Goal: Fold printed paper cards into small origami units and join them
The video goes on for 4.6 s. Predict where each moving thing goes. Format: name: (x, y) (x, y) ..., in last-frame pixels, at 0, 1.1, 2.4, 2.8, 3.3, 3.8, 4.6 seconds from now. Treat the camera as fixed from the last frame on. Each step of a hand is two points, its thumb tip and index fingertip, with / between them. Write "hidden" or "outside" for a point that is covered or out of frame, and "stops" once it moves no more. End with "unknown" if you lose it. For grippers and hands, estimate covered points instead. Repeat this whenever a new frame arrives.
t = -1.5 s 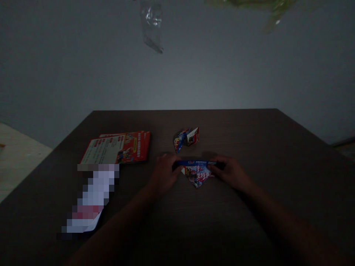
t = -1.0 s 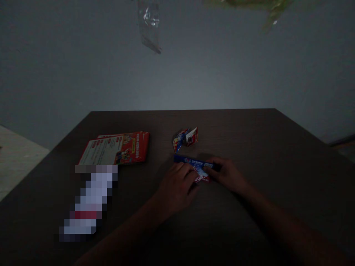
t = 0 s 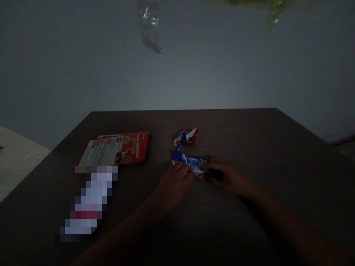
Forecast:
right hand: (208, 179)/(201, 171) (201, 173)/(203, 174) (200, 173)/(204, 157) (198, 173)/(203, 156) (206, 170)/(207, 155) (205, 173)/(205, 155) (203, 171)/(203, 156)

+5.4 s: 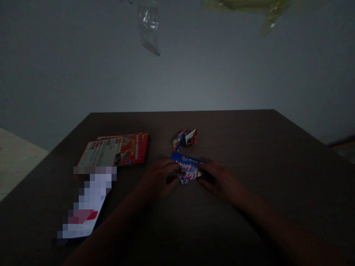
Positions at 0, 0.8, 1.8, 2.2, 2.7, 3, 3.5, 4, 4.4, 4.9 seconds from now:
left hand: (177, 179)/(181, 167) (178, 181)/(184, 174) (176, 174)/(182, 171) (177, 175)/(181, 173) (178, 176)/(181, 173) (178, 176)/(183, 173) (180, 176)/(183, 174) (187, 183)/(194, 177) stops
right hand: (202, 180)/(195, 168) (205, 182)/(199, 171) (206, 174)/(200, 168) (205, 174)/(198, 169) (204, 176)/(197, 170) (200, 182)/(192, 173) (189, 188)/(185, 166) (197, 184)/(191, 177) (196, 184)/(192, 170) (194, 179)/(191, 165)

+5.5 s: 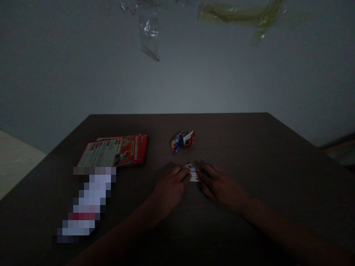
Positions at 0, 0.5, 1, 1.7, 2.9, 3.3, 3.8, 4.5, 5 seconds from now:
folded printed paper card with blue and white strips: (191, 173) (192, 173) (189, 173) (185, 173) (186, 172) (184, 173) stops
left hand: (187, 183)/(193, 177) (188, 183)/(193, 177) (184, 183)/(193, 177) (173, 176)/(171, 174) (188, 161)/(179, 159) (172, 163)/(172, 164) (171, 174)/(172, 171) (173, 175)/(174, 172) (174, 174)/(174, 178)
right hand: (202, 185)/(195, 173) (200, 183)/(194, 170) (193, 174)/(188, 162) (194, 184)/(187, 174) (190, 190)/(185, 178) (189, 189)/(185, 178) (186, 191)/(183, 178) (184, 192)/(180, 178) (184, 191)/(180, 178)

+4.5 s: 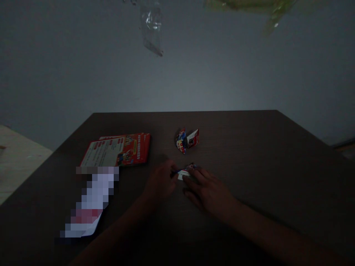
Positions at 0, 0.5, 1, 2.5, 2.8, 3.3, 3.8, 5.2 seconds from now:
folded printed paper card with blue and white strips: (185, 173) (186, 173) (186, 173) (186, 174) (187, 174) (186, 174) (187, 174) (197, 174)
left hand: (176, 175)/(177, 172) (177, 174)/(177, 179) (175, 179)/(178, 181) (177, 172)/(177, 170) (181, 169)/(181, 166) (172, 176)/(173, 173) (180, 169)/(181, 167) (188, 187)/(198, 179)
right hand: (188, 193)/(183, 178) (188, 192)/(183, 178) (187, 193)/(183, 178) (187, 194)/(181, 180) (187, 194)/(181, 180) (187, 194)/(181, 180) (187, 194)/(181, 180) (214, 175)/(209, 176)

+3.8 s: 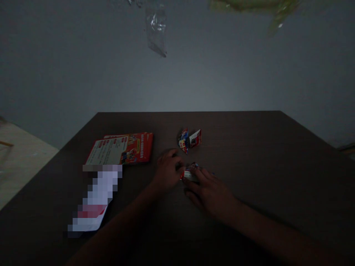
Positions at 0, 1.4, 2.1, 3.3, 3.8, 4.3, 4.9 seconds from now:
folded printed paper card with blue and white strips: (189, 173) (199, 174) stops
left hand: (182, 169)/(183, 167) (190, 186)/(200, 178) (203, 190)/(212, 181) (206, 194)/(212, 184) (204, 194)/(211, 184) (204, 194)/(212, 180) (204, 193)/(211, 181)
right hand: (189, 193)/(183, 179) (216, 175)/(211, 176) (216, 174)/(212, 175) (212, 177)/(205, 170) (216, 182)/(203, 161) (217, 179)/(212, 171) (218, 179)/(217, 177)

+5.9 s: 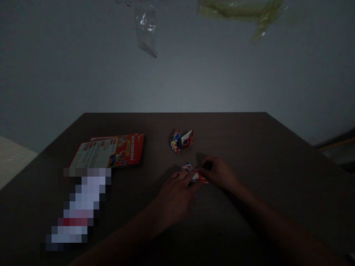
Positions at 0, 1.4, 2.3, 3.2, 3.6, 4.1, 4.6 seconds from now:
right hand: (200, 170)/(202, 169) (200, 171)/(203, 168) (201, 172)/(202, 169) (209, 179)/(205, 172) (209, 179)/(205, 172) (200, 172)/(201, 169) (205, 166)/(204, 165)

